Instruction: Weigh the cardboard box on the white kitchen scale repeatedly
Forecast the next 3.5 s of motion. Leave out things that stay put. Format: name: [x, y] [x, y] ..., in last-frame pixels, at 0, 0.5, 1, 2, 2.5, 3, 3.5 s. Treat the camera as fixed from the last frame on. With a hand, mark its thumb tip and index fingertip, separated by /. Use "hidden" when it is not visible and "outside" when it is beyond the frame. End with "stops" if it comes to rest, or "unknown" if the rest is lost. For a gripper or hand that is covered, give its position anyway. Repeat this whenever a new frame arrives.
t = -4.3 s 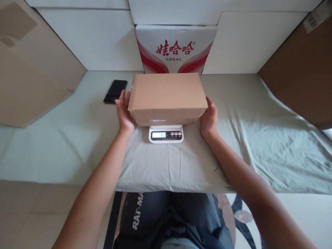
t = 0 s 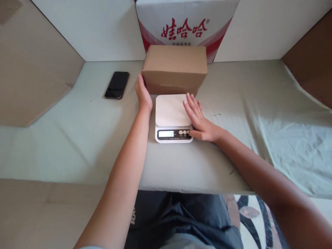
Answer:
small brown cardboard box: [175, 70] [174, 69] [176, 71] [177, 81] [177, 91] stops
left hand: [135, 72]/[147, 71] [136, 72]/[148, 72] [138, 73]/[149, 76] [123, 106]/[142, 102] [124, 114]/[142, 109] [127, 114]/[144, 106] [126, 113]/[143, 104]
right hand: [184, 133]/[180, 102] [210, 99]/[213, 76] [204, 76]/[194, 71] [217, 105]/[213, 80] [214, 114]/[211, 90] [215, 110]/[210, 89] [214, 110]/[208, 91]

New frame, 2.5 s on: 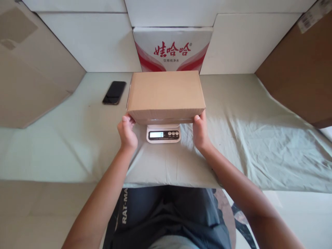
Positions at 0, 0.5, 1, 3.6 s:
left hand: [119, 117]/[136, 113] [122, 116]/[138, 111] [121, 115]/[137, 109] [117, 102]/[121, 118]
right hand: [195, 116]/[194, 97] [196, 112]/[193, 96] [196, 113]/[192, 98] [206, 106]/[199, 100]

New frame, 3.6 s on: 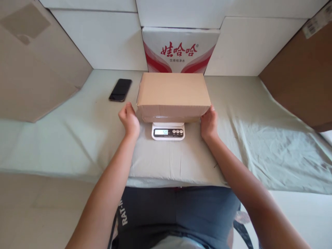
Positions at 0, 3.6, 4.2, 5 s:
small brown cardboard box: [174, 98] [174, 98] [171, 79] [169, 73]
left hand: [125, 99]/[127, 114] [133, 81]/[143, 77] [135, 81]/[149, 78] [136, 75]/[147, 76]
right hand: [210, 106]/[203, 100] [200, 79]/[193, 76] unknown

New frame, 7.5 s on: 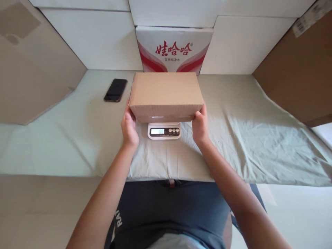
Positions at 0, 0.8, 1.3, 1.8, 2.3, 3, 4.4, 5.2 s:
left hand: [125, 114]/[134, 100] [111, 109]/[124, 96] [112, 108]/[125, 96] [116, 108]/[129, 97] [112, 110]/[130, 97] [120, 112]/[135, 99] stops
right hand: [195, 111]/[196, 95] [211, 107]/[205, 96] [212, 107]/[205, 97] [210, 106]/[201, 97] [206, 106]/[199, 98] [205, 107]/[197, 97] stops

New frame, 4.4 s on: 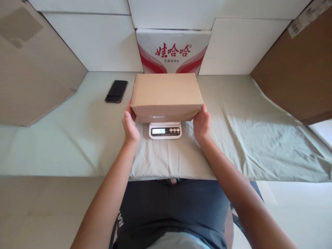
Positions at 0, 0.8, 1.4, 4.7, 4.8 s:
small brown cardboard box: [167, 98] [167, 98] [167, 98] [167, 69] [169, 69]
left hand: [123, 112]/[137, 100] [123, 112]/[136, 100] [125, 113]/[141, 103] [128, 78]/[146, 76] [126, 89]/[146, 84]
right hand: [204, 107]/[196, 97] [204, 107]/[196, 97] [201, 108]/[190, 100] [199, 73]/[193, 64] [202, 80]/[195, 69]

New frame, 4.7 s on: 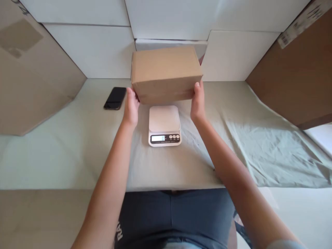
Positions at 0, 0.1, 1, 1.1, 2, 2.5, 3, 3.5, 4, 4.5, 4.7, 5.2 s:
small brown cardboard box: [167, 75] [168, 76] [170, 104] stops
left hand: [127, 86]/[145, 83] [126, 97]/[145, 91] [131, 126]/[144, 111] [131, 126]/[144, 111] [131, 126]/[143, 111] [124, 122]/[137, 106] [118, 117]/[135, 103] [122, 116]/[136, 104] [124, 116]/[138, 105] stops
right hand: [198, 80]/[192, 71] [201, 87]/[194, 76] [200, 119]/[196, 104] [201, 120]/[196, 105] [200, 121]/[196, 105] [204, 119]/[199, 104] [207, 118]/[200, 104] [208, 116]/[198, 105] [209, 116]/[197, 104] [209, 114]/[197, 105] [209, 114]/[197, 105] [208, 114]/[195, 108]

